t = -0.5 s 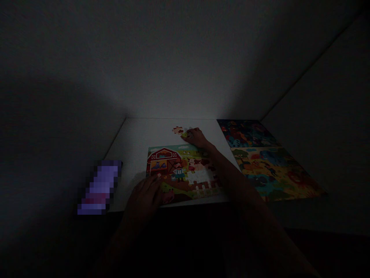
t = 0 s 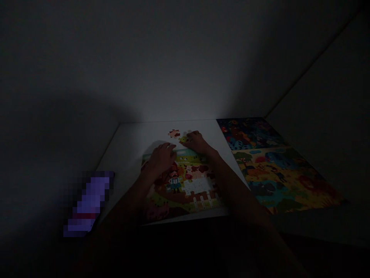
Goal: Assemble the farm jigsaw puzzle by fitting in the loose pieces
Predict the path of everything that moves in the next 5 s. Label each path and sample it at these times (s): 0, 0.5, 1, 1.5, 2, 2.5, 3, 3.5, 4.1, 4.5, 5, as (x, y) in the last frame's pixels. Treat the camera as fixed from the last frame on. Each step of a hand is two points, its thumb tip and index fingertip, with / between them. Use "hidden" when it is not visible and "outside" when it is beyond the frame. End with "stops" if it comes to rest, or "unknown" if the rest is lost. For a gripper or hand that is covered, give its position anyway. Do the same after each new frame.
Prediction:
yellow-green jigsaw piece: (184, 139) (184, 141) (183, 139) (180, 143) (172, 145) (177, 166) (183, 175) (188, 185) (190, 186) (189, 186) (186, 186)
left hand: (174, 153)/(175, 147) (173, 150)/(177, 148) (174, 150)/(178, 149) (175, 150)/(176, 152) (175, 150)/(175, 151) (175, 149)/(177, 151) (175, 151)/(177, 152) (180, 154)/(182, 154) (188, 206)/(194, 200) (188, 208)/(195, 198) (188, 209)/(192, 197)
right hand: (181, 144)/(185, 138) (184, 144)/(188, 139) (184, 144)/(190, 137) (184, 140)/(188, 139) (178, 144)/(181, 141) (183, 162)/(187, 160) (189, 170)/(192, 169) (191, 179)/(192, 177) (193, 182)/(191, 180) stops

